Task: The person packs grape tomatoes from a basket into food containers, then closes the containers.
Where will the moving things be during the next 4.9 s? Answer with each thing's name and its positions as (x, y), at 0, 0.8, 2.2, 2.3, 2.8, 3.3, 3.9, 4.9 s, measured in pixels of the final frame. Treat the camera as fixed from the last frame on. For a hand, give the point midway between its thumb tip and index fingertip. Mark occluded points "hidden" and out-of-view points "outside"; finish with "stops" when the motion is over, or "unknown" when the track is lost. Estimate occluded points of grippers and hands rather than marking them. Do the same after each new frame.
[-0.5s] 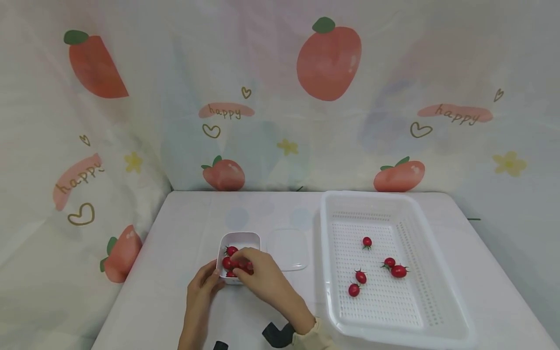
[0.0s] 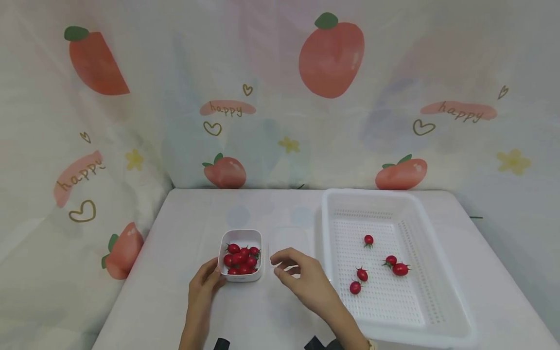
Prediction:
red grape tomato: (355, 288) (355, 288) (353, 286) (352, 286) (349, 279) (345, 264) (329, 254) (262, 244)
right hand: (282, 265) (336, 261) (361, 286) (360, 287) (356, 281) (356, 268) (339, 258) (274, 247)

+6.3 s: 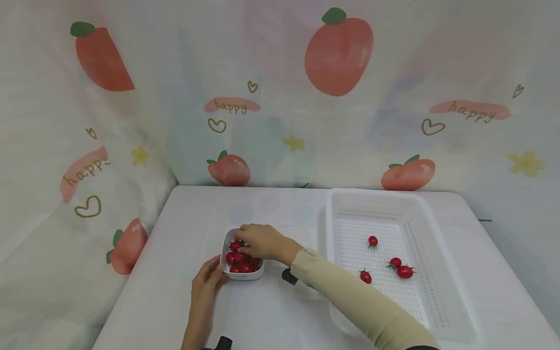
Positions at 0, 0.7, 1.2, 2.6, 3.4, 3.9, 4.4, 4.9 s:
right hand: (248, 248) (247, 245) (253, 238) (350, 216) (373, 231) (380, 242) (380, 245) (379, 248)

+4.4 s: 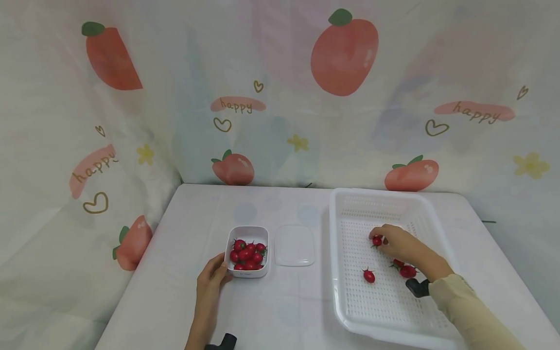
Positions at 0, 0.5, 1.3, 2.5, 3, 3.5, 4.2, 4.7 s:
red grape tomato: (377, 240) (378, 241) (372, 227) (311, 213) (279, 219) (260, 229) (250, 241) (249, 242)
right hand: (384, 245) (382, 247) (378, 232) (317, 218) (286, 225) (268, 234) (256, 243) (256, 246)

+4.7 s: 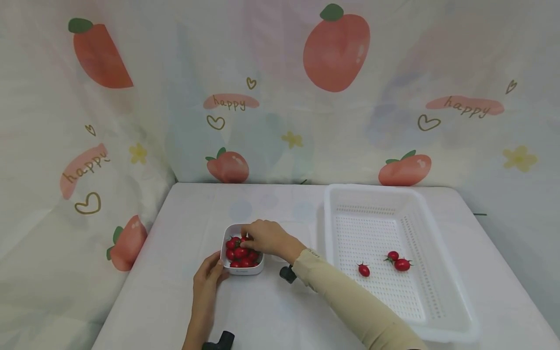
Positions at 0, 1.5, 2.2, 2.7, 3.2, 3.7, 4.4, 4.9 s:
red grape tomato: (364, 270) (364, 270) (364, 270) (364, 270) (364, 270) (365, 270) (363, 262) (349, 250)
right hand: (252, 243) (282, 240) (334, 243) (356, 256) (365, 268) (371, 273) (368, 264) (354, 251)

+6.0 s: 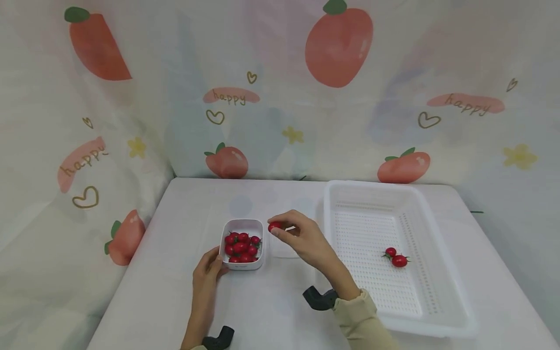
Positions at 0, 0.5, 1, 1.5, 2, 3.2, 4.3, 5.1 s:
red grape tomato: (274, 227) (245, 238) hidden hidden hidden (247, 231) stops
right hand: (280, 227) (249, 240) (244, 240) (243, 238) (244, 238) (251, 240) (317, 232) (365, 241)

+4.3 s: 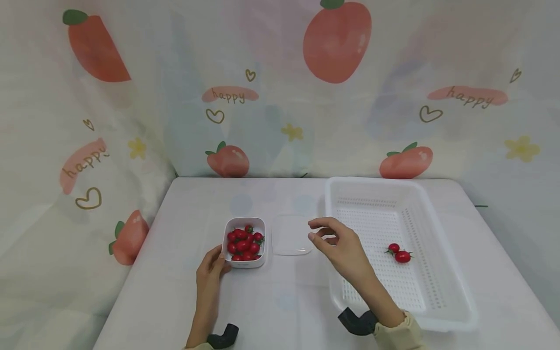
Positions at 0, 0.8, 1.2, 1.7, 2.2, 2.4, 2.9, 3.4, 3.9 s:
red grape tomato: (394, 248) (394, 248) (394, 248) (394, 248) (392, 247) (392, 247) (390, 246) (380, 238) (366, 230)
right hand: (319, 230) (367, 237) (388, 245) (396, 249) (396, 252) (396, 252) (394, 250) (385, 242) (373, 234)

